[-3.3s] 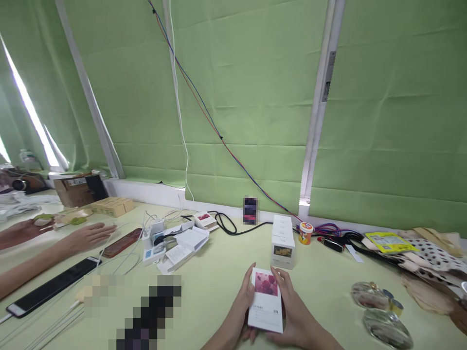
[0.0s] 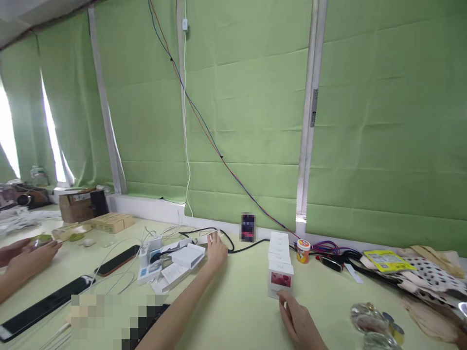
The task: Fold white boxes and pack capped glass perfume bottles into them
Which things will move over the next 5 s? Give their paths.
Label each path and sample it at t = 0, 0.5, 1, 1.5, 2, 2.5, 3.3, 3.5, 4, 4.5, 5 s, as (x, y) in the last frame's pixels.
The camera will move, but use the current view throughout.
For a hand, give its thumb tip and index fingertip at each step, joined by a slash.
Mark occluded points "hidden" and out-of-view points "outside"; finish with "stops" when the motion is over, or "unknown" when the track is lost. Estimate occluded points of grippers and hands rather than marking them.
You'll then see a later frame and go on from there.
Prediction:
folding white carton with pink flower picture: (226, 260) (257, 290) (270, 310) (276, 326) (276, 344) (265, 333) (285, 326) (281, 311) (272, 322) (287, 348) outside
right hand: (284, 307)/(276, 297) (291, 299)/(288, 289) (277, 336)/(271, 278) (284, 306)/(268, 294) (287, 290)/(281, 293) (292, 298)/(282, 298) (293, 295)/(287, 282) (297, 287)/(294, 274) (294, 321)/(279, 305) (295, 315)/(288, 316) (296, 306)/(311, 322)

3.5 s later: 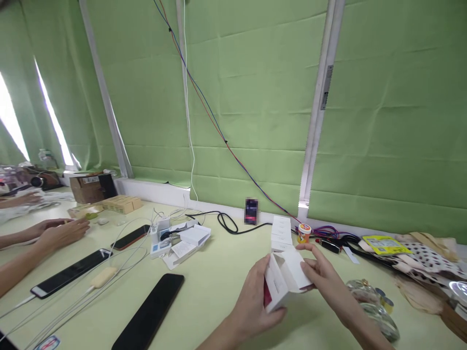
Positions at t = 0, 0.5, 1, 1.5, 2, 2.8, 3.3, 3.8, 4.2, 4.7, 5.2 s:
folding white carton with pink flower picture: (285, 278) (278, 286) (289, 307) (297, 319) (294, 312) (285, 292) (278, 284) (272, 285) (271, 287) (264, 276) (270, 280)
left hand: (283, 313)/(272, 258) (283, 310)/(276, 264) (288, 340)/(288, 275) outside/(301, 310) (288, 340)/(292, 281) (283, 323)/(279, 275) (279, 312)/(272, 267) (279, 304)/(268, 261) (274, 296)/(269, 262) (272, 292)/(265, 259) (282, 313)/(305, 318)
right hand: (298, 262)/(294, 251) (294, 289)/(279, 276) (294, 285)/(287, 286) (295, 277)/(308, 291) (298, 285)/(294, 286) (292, 297)/(286, 282) (285, 274)/(277, 254) (280, 278)/(271, 258) (274, 287)/(272, 259) (272, 294)/(266, 268) (293, 267)/(285, 264)

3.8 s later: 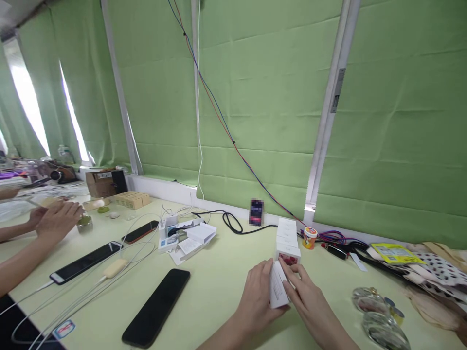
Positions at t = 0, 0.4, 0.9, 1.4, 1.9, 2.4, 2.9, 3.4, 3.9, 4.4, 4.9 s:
folding white carton with pink flower picture: (278, 286) (277, 287) (269, 276) (276, 281) (288, 282) (282, 300) (282, 290) (284, 299) (292, 310) (301, 321) (304, 325)
left hand: (284, 305)/(275, 261) (280, 297)/(276, 262) (278, 293)/(271, 260) (287, 314)/(311, 320) outside/(319, 345) (289, 310)/(285, 280) (274, 302)/(280, 272) (268, 276)/(268, 284) (304, 345)/(283, 272) (285, 318)/(289, 301) (304, 338)/(284, 280)
right hand: (287, 279)/(278, 259) (280, 288)/(279, 260) (278, 294)/(272, 269) (300, 268)/(291, 265) (297, 280)/(294, 263) (287, 288)/(281, 291) (295, 281)/(293, 287) (302, 279)/(299, 292) (296, 294)/(285, 291) (310, 340)/(286, 283) (309, 342)/(280, 287)

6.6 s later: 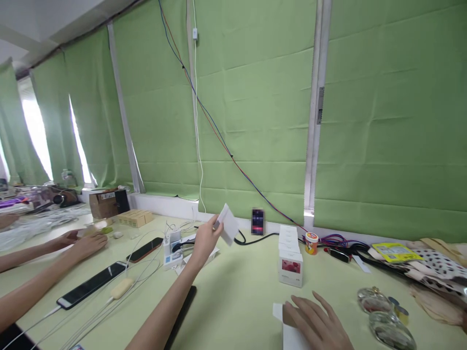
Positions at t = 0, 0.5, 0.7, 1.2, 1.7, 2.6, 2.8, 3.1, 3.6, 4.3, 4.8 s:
white cardboard liner insert: (227, 225) (281, 214) (294, 225) (300, 239) (303, 240) (301, 248) (301, 249) (302, 254) (307, 279) (297, 291) (294, 293)
left hand: (223, 224)/(224, 219) (264, 218)/(268, 219) (274, 230)/(277, 232) (276, 225)/(279, 225) (297, 248)/(297, 226) (299, 252)/(304, 234) (297, 251)/(302, 237) (299, 261)/(304, 255) (306, 309)/(306, 279) (287, 313)/(282, 302) (283, 297)/(282, 293)
right hand: outside/(289, 307) (315, 240)/(309, 232) (315, 236)/(310, 231) (327, 236)/(319, 235) (324, 239)/(316, 231) (322, 245)/(306, 228) (323, 249)/(305, 234) (325, 250)/(306, 238) (313, 263)/(297, 261) (302, 286)/(284, 285) (304, 285)/(295, 288)

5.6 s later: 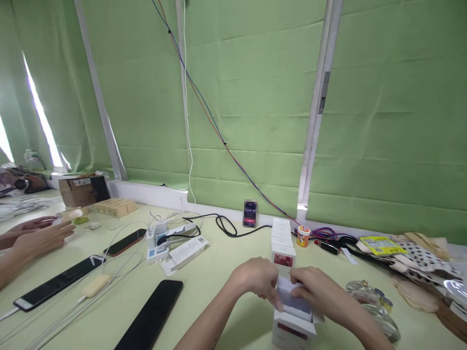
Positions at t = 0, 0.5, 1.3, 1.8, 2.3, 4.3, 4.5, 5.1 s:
folding white carton with pink flower picture: (293, 329) (295, 327) (295, 334) (298, 334) (298, 336) (288, 319) stops
white cardboard liner insert: (293, 298) (294, 303) (301, 317) (298, 311) (296, 316) (287, 295) stops
pinkish glass perfume bottle: (361, 291) (361, 291) (361, 291) (361, 291) (361, 291) (361, 291) (361, 291) (342, 309)
clear greenish glass perfume bottle: (382, 322) (382, 322) (382, 322) (382, 322) (382, 322) (378, 320) (391, 320) (368, 298)
left hand: (286, 314)/(265, 299) (283, 306)/(265, 300) (290, 307)/(287, 294) (291, 306)/(283, 298) (289, 304)/(292, 313) unknown
right hand: (300, 291)/(298, 296) (300, 296)/(300, 301) (301, 274)/(298, 284) (308, 308)/(299, 302) (307, 307)/(304, 319) (383, 323)/(378, 306) (395, 321)/(388, 306) (371, 302)/(367, 291)

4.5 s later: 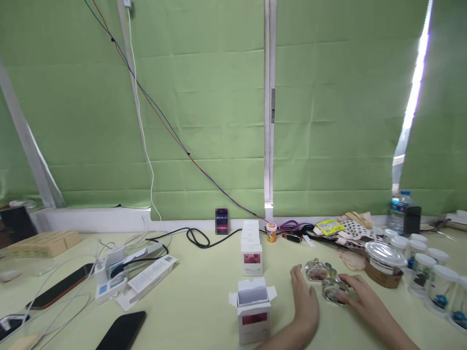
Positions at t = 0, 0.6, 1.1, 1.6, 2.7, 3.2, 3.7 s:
pinkish glass perfume bottle: (317, 270) (301, 293) (312, 312) (313, 317) stops
clear greenish glass perfume bottle: (336, 290) (320, 276) (311, 273) (311, 273) (311, 273) (311, 273) (313, 269)
gold perfume cap: (333, 273) (333, 273) (333, 273) (333, 277) (337, 282) hidden hidden
left hand: (311, 298)/(303, 268) (305, 301)/(298, 284) (322, 340)/(309, 296) (319, 339)/(307, 308) (321, 336)/(310, 313) stops
right hand: (340, 290)/(336, 279) (323, 279)/(321, 271) (338, 271)/(339, 268) (333, 277)/(336, 278) (339, 275)/(334, 274) (325, 279)/(328, 281) (316, 275)/(316, 269)

